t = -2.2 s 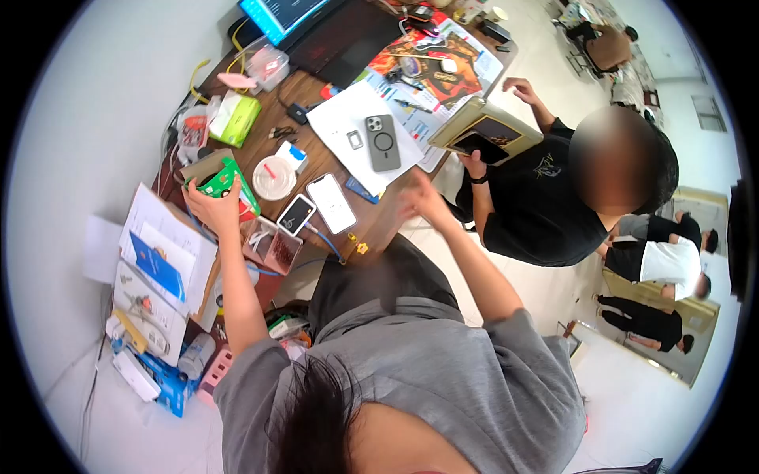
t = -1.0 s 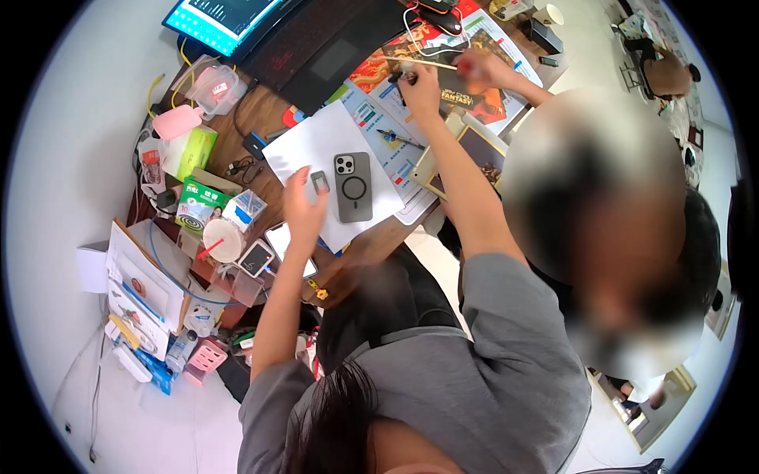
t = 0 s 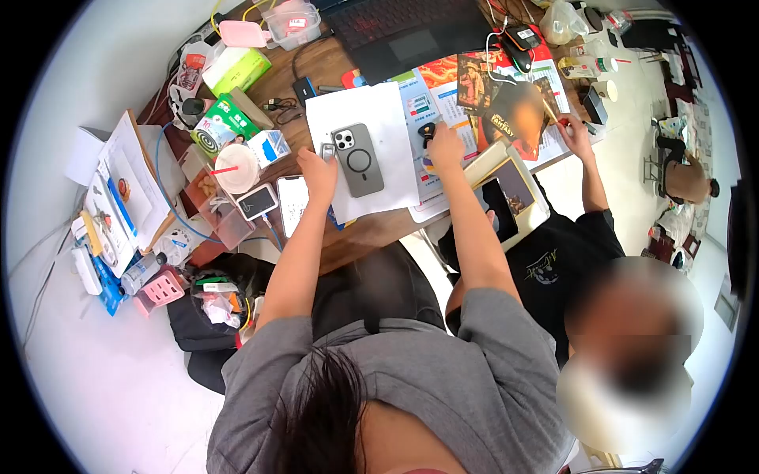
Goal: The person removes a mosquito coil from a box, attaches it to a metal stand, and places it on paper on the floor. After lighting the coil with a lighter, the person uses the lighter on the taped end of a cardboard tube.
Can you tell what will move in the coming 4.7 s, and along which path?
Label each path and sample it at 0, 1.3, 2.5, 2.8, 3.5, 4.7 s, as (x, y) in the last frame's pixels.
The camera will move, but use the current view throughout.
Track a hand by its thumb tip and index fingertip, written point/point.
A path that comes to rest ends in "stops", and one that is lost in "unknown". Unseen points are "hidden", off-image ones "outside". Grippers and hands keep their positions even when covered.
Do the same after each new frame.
white sheet of paper: (362, 148) (228, 260) (250, 358) (259, 357) (280, 356) (284, 345)
small metal coil stand: (327, 152) (231, 317) (224, 371) hidden hidden hidden
car key with round charm: (428, 135) (338, 181) (219, 358) (227, 349) (244, 350) (252, 349)
gray pen: hidden (320, 91) (320, 91) (320, 91) (317, 84) (309, 73)
left hand: (332, 157)/(307, 147) (230, 320)/(224, 304) (216, 361)/(228, 354) (220, 356)/(236, 351) (242, 358)/(254, 352) (241, 355)/(251, 352)
right hand: (434, 139)/(442, 128) (355, 158)/(357, 132) (332, 127)/(346, 124) (330, 118)/(345, 115) (324, 96)/(332, 85) (309, 78)/(311, 68)

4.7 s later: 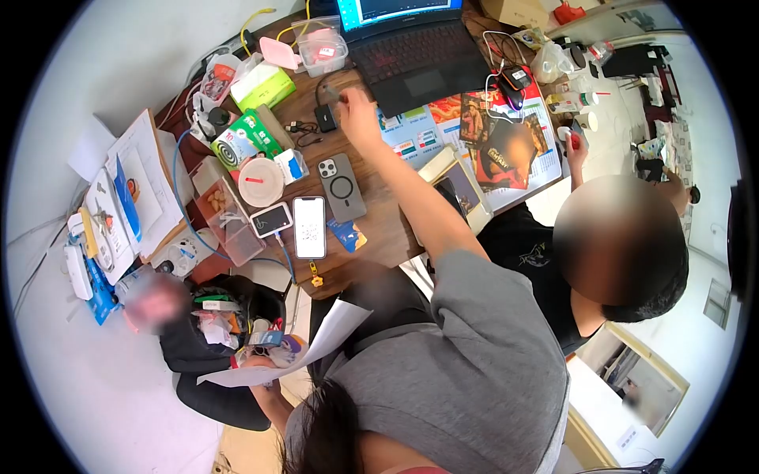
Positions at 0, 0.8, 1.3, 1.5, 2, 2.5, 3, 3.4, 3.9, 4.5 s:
white sheet of paper: (302, 355) (313, 335) (315, 334) (315, 331) (317, 327) (310, 338) (316, 346) (309, 357) (315, 352) (320, 345)
gray phone with ring case: (342, 187) (342, 187) (342, 187) (342, 187) (342, 187) (342, 187) (342, 187) (342, 187) (343, 179) (468, 188)
car key with round charm: (282, 352) hidden hidden hidden hidden hidden (289, 345) (290, 354) (287, 351) (295, 339)
gray pen: (343, 100) (354, 99) (354, 115) (365, 126) (362, 122) (415, 166) (376, 72) (400, 63) stops
left hand: (259, 364)/(266, 363) (266, 352)/(266, 354) (263, 351)/(267, 351) (270, 348)/(268, 348) (267, 347)/(269, 349) (266, 344)/(273, 345) (274, 358)/(272, 356) (273, 366)/(267, 361) (269, 362)/(265, 360) (270, 348)/(273, 347)
right hand: (341, 104)/(343, 95) (347, 90)/(352, 98) (348, 104)/(352, 112) (359, 114)/(362, 122) (358, 117)/(361, 128) (416, 180)/(422, 164) (380, 88)/(386, 85) (346, 144)/(354, 126) (333, 197)/(361, 158) (458, 199)/(484, 165)

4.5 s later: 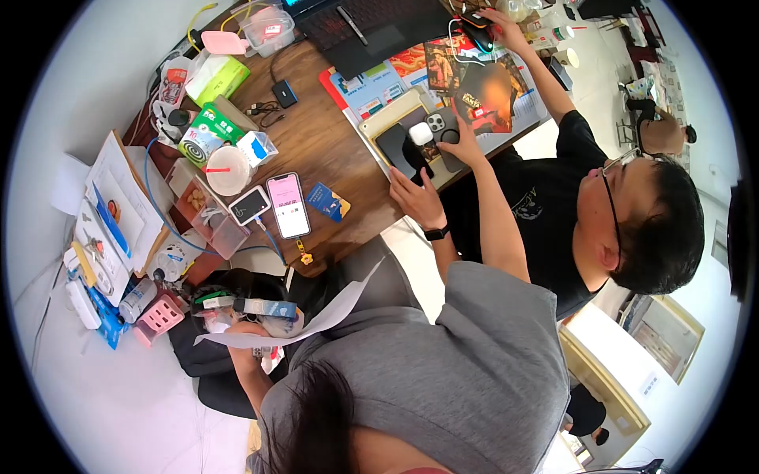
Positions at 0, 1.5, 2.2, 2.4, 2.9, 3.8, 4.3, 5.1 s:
white sheet of paper: (308, 325) (322, 337) (304, 367) (300, 355) (281, 374) (229, 393) (224, 405) (189, 381)
small metal coil stand: (260, 351) hidden hidden hidden (260, 403) (233, 416) (215, 406) (187, 388)
gray phone with ring case: (447, 137) (370, 159) stops
car key with round charm: (282, 322) (289, 338) (285, 354) (283, 357) hidden hidden hidden hidden
white earbuds case: (421, 133) (368, 140) (341, 114) stops
blue and yellow card: (328, 203) (328, 203) (328, 203) (321, 216) (294, 246) (148, 293) (94, 312) (154, 395)
left hand: (257, 336)/(263, 334) (258, 350)/(273, 349) (258, 370)/(271, 366) (260, 373)/(273, 367) (268, 394)/(265, 388) (236, 414)/(234, 409) (238, 421)/(231, 409) (189, 386)/(192, 382)
right hand: (438, 150)/(460, 111) (356, 149)/(380, 130) (314, 195)/(302, 165) (333, 223)/(306, 197) (299, 267)/(286, 227) (200, 369)/(190, 360) (150, 329)/(141, 323) (169, 384)/(149, 378)

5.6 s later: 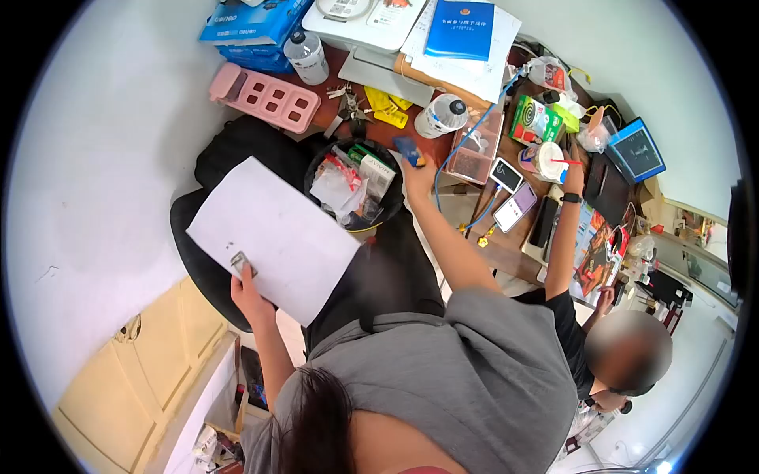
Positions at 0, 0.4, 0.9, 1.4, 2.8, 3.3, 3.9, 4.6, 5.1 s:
white sheet of paper: (273, 237) (267, 271) (273, 250) (329, 268) (532, 225) stops
small metal coil stand: (242, 264) (248, 291) (259, 272) (324, 259) (546, 230) stops
car key with round charm: hidden hidden hidden hidden (454, 203) (347, 116) (342, 94) (375, 107) (383, 110)
blue and yellow card: (409, 152) (391, 126) (395, 127) (395, 127) (395, 127) (395, 127) (393, 123) (410, 132) (410, 132)
left hand: (246, 265)/(248, 259) (250, 291)/(251, 284) (259, 276)/(261, 272) (308, 262)/(315, 258) (451, 202)/(447, 197) (345, 118)/(346, 113) (373, 114)/(356, 89) (379, 112)/(363, 84) (442, 140)/(426, 119)
right hand: (406, 162)/(426, 152) (395, 141)/(408, 117) (281, 269)/(270, 252) (333, 260)/(336, 254) (550, 235)/(557, 231) (525, 252)/(532, 240) (395, 140)/(404, 122) (409, 151)/(424, 139) (572, 219)/(562, 223)

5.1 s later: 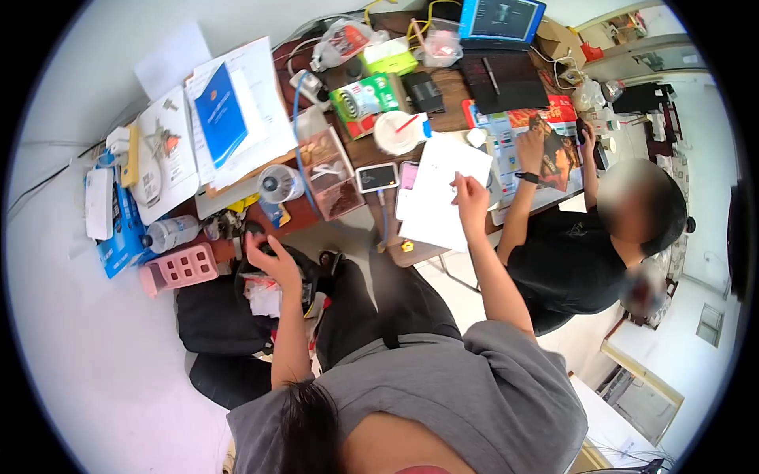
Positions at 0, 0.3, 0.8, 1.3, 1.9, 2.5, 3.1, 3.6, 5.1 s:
green mosquito coil box: (365, 102) (365, 102) (365, 102) (365, 102) (365, 102) (385, 82) (491, 136) (449, 82) (419, 95)
black pouch: (422, 92) (422, 92) (429, 92) (476, 125) (441, 90) (449, 87) stops
drink cup with red straw: (397, 132) (397, 132) (397, 132) (397, 132) (397, 132) (397, 132) (392, 130) (412, 169) (370, 132)
left hand: (271, 237)/(249, 234) (347, 228)/(328, 214) (372, 214)/(362, 202) (390, 200)/(379, 187) (349, 221)/(338, 220) (371, 212)/(358, 201) (407, 143)/(385, 113) (431, 190)/(417, 152) (392, 148)/(362, 117)
right hand: (456, 176)/(452, 186) (445, 108)/(459, 94) (433, 93)/(441, 94) (486, 125)/(486, 129) (450, 92)/(455, 81) (403, 80)/(406, 78) (511, 140)/(514, 140) (470, 84)/(471, 84) (420, 90)/(432, 78)

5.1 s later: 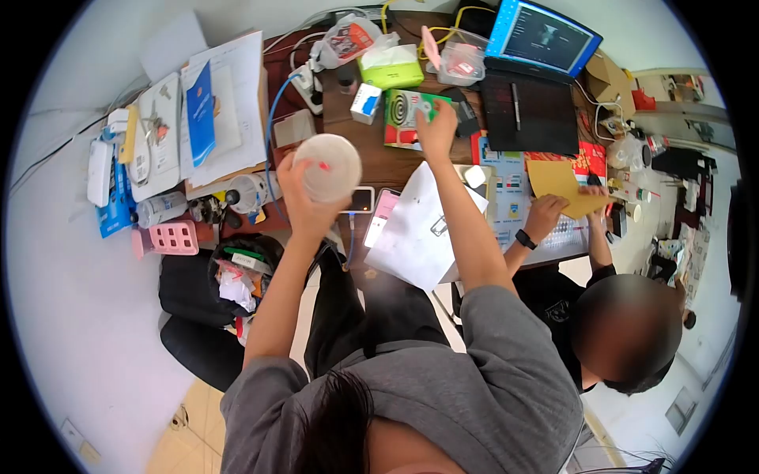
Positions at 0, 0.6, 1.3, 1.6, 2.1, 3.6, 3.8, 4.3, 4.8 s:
green mosquito coil box: (415, 118) (422, 120) (301, 260) (249, 326) (302, 303) (380, 215) stops
drink cup with red straw: (326, 168) (331, 109) stops
left hand: (345, 191)/(307, 158) (354, 122)/(312, 101) (341, 269)/(280, 263) (297, 323)/(219, 322) (330, 310)/(305, 291) (382, 247)/(399, 204) (379, 247)/(398, 204) (378, 246)/(397, 204) (378, 244)/(393, 200)
right hand: (416, 114)/(434, 102) (438, 128)/(443, 132) (314, 295)/(318, 295) (270, 361)/(267, 362) (333, 321)/(335, 314) (399, 218)/(400, 218) (396, 219)/(398, 218) (399, 219)/(401, 219) (406, 214)/(408, 213)

